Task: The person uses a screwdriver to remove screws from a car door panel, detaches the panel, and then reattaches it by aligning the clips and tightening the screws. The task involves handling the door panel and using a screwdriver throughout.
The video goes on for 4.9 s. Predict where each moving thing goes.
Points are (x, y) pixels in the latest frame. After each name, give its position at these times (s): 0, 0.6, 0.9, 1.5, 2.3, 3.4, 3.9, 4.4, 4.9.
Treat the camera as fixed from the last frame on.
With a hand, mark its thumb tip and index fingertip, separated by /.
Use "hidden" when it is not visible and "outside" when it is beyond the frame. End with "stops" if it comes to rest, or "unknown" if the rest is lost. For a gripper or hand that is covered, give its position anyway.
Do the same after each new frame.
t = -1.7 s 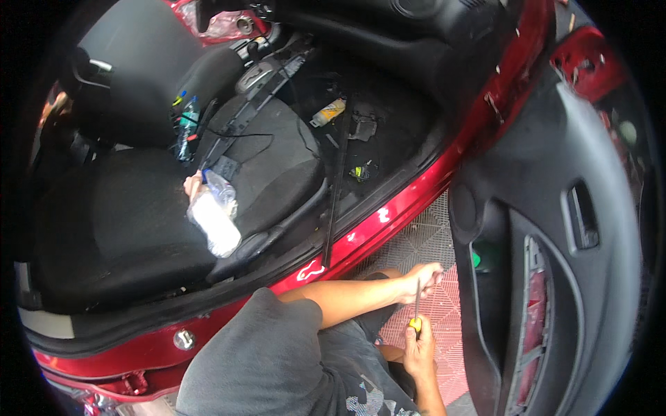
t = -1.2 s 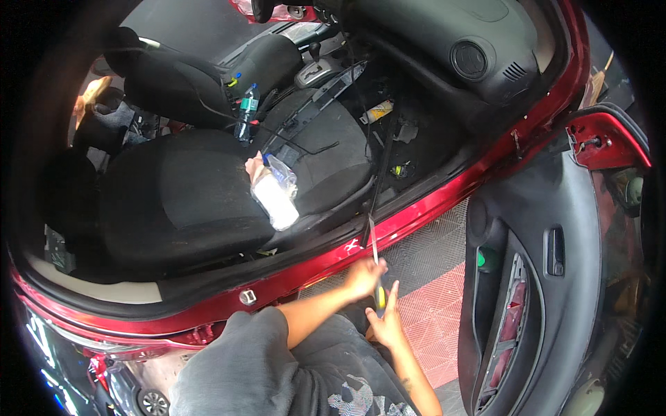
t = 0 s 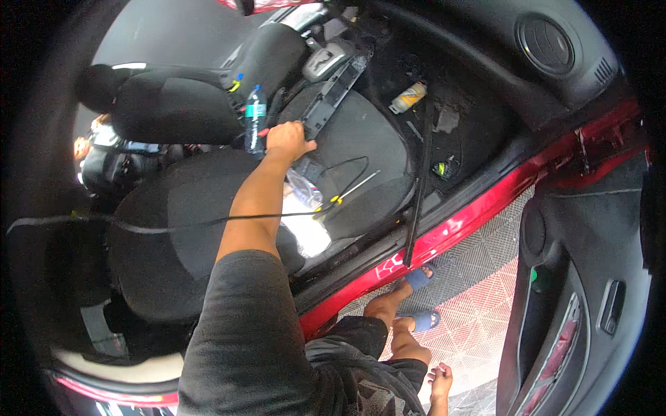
dark gray armrest window switch panel: (325, 104) (279, 208) (383, 325) (519, 404) (519, 386) outside outside outside (536, 375)
left hand: (313, 146)/(294, 135) (290, 178)/(289, 184) (379, 327)/(387, 332) (477, 404)/(480, 391) (539, 320)/(529, 314) (552, 406)/(550, 396) (550, 325)/(552, 306) (546, 355)/(558, 334) (554, 318)/(552, 314)
right hand: (438, 369)/(439, 364) (447, 375)/(457, 367) (459, 408)/(467, 391) outside outside outside outside outside (526, 407)/(524, 396)

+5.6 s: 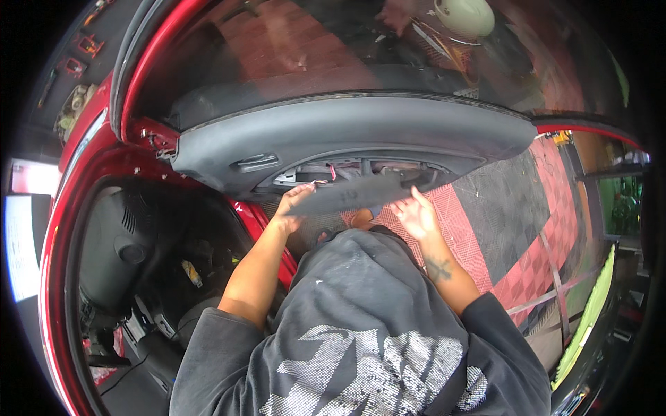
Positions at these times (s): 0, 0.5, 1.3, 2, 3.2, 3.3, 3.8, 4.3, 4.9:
dark gray armrest window switch panel: (356, 194) (386, 226) (399, 216) (387, 206) (390, 190) (390, 187) (394, 190) (354, 209) (355, 216)
white wire connector: (315, 184) (329, 193) (324, 185) (331, 192) (328, 190) (327, 190) (326, 186) (331, 188) (327, 198)
left hand: (314, 186)/(311, 191) (329, 195)/(330, 197) (321, 182)/(323, 189) (330, 192)/(329, 196) (330, 188)/(326, 194) (328, 188)/(325, 194) (322, 184)/(323, 186) (323, 189)/(326, 190) (321, 203)/(332, 197)
right hand: (417, 189)/(405, 192) (429, 218)/(419, 211) (439, 214)/(430, 207) (416, 182)/(405, 181) (385, 191)/(392, 181) (382, 187)/(390, 177) (409, 185)/(408, 172) (389, 209)/(380, 211) (396, 205)/(387, 208)

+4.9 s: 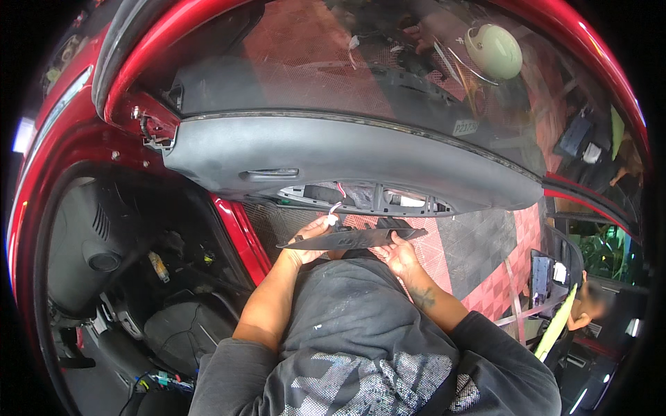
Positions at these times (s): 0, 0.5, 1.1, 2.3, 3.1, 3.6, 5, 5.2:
dark gray armrest window switch panel: (354, 238) (355, 237) (355, 229) (356, 227) (365, 198) (370, 198) stops
left hand: (325, 223)/(337, 218) (332, 222)/(339, 222) (343, 246)/(340, 226) (343, 234)/(335, 219) (327, 204)/(316, 207) (311, 192)/(300, 202) (302, 187)/(297, 204) (303, 187)/(298, 205)
right hand: (393, 231)/(383, 232) (391, 231)/(383, 231) (391, 229)/(384, 230) (386, 231)/(382, 232) (405, 203)/(405, 210) (407, 208)/(401, 216) (423, 236)/(443, 204) (423, 235)/(442, 204)

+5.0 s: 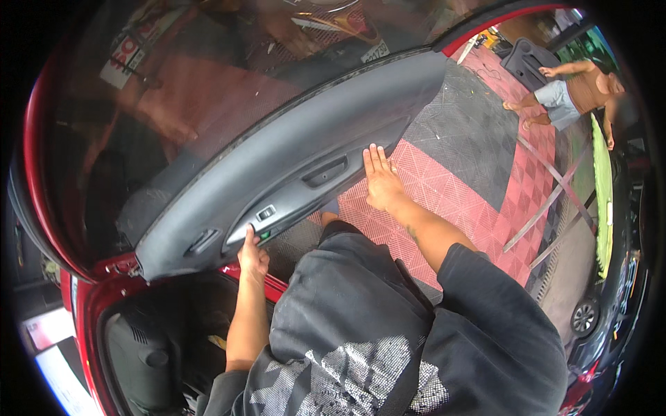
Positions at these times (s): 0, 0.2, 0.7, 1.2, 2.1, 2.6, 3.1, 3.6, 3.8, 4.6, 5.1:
small screw: hidden hidden hidden hidden hidden hidden hidden (252, 272) (251, 274) (245, 283) (265, 265)
handful of small screws: hidden hidden hidden hidden hidden hidden hidden (244, 274) (243, 275) (238, 292) (240, 292)
left hand: (248, 226)/(260, 237) (250, 224)/(261, 237) (258, 218)/(273, 229) (266, 214)/(276, 226) (239, 228)/(258, 235) (238, 228)/(249, 237) (232, 241)/(245, 240) (205, 278)/(232, 240) (200, 278)/(227, 238) (196, 287)/(214, 247) (199, 280)/(220, 248)
right hand: (375, 190)/(370, 149) (375, 188)/(370, 150) (352, 192)/(343, 155) (330, 201)/(309, 172) (325, 206)/(300, 182) (380, 181)/(373, 145) (379, 191)/(362, 152) (349, 189)/(337, 162) (276, 242)/(259, 227) (255, 284)/(248, 278) (269, 266)/(268, 262)

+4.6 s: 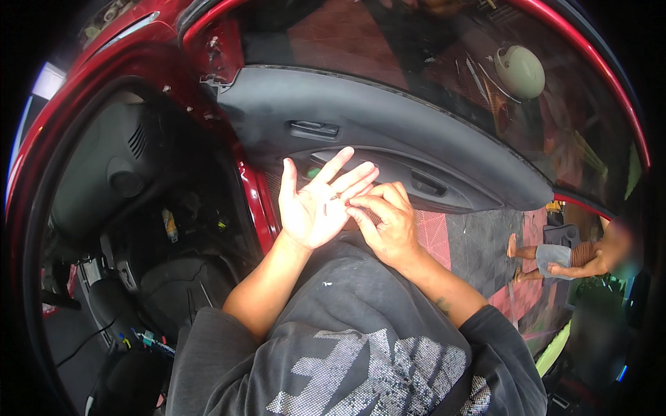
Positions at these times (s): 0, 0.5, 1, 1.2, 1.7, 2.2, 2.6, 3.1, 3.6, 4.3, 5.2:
yellow and black screwdriver: hidden hidden (214, 312) (214, 312) (214, 312) (209, 303) (210, 303) (212, 296) (211, 304) (417, 312) (509, 302)
small screw: (347, 203) (379, 206) (375, 260) (377, 295) (409, 307) hidden hidden hidden hidden hidden (508, 245)
left hand: (285, 159)/(352, 148) (300, 157)/(366, 156) (371, 258)/(373, 266) (379, 297)/(374, 301) (232, 302)/(235, 304) (212, 310)/(207, 307) (212, 308)/(205, 308) (214, 298)/(209, 297) (213, 304)/(206, 301) (410, 307)/(411, 303) (509, 243)/(509, 243)
right hand: (354, 212)/(357, 202) (383, 210)/(384, 206) (382, 262)/(380, 249) (382, 295)/(373, 286) (417, 313)/(419, 299) (429, 351)/(434, 345) (448, 343)/(452, 336) (428, 341)/(433, 334) (425, 343)/(430, 336) (405, 327)/(416, 301) (496, 309)/(490, 306)

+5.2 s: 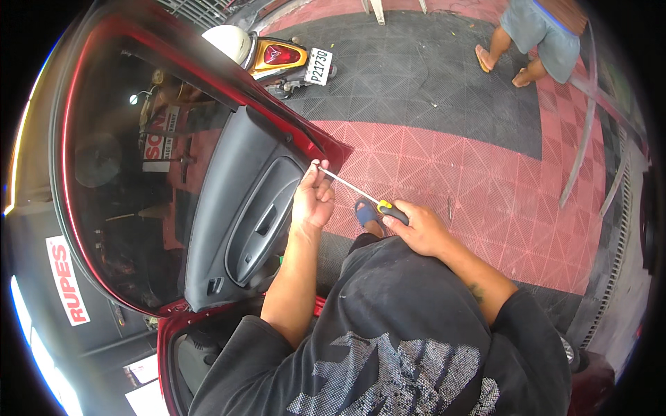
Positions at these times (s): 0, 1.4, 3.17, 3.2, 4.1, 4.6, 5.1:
yellow and black screwdriver: (374, 201) (325, 171) (316, 167) (314, 168) (316, 168) (321, 159) (323, 157)
small screw: (316, 165) (295, 144) (291, 139) stops
left hand: (311, 166)/(315, 162) (289, 146)/(296, 145) (302, 143)/(308, 144) (300, 143)/(307, 144) (297, 147)/(297, 140) stops
right hand: (387, 218)/(394, 214) (334, 197)/(338, 177) (350, 179)/(342, 189) (347, 181)/(342, 190) (338, 190)/(340, 180) (346, 180)/(351, 160) (352, 180)/(352, 157)

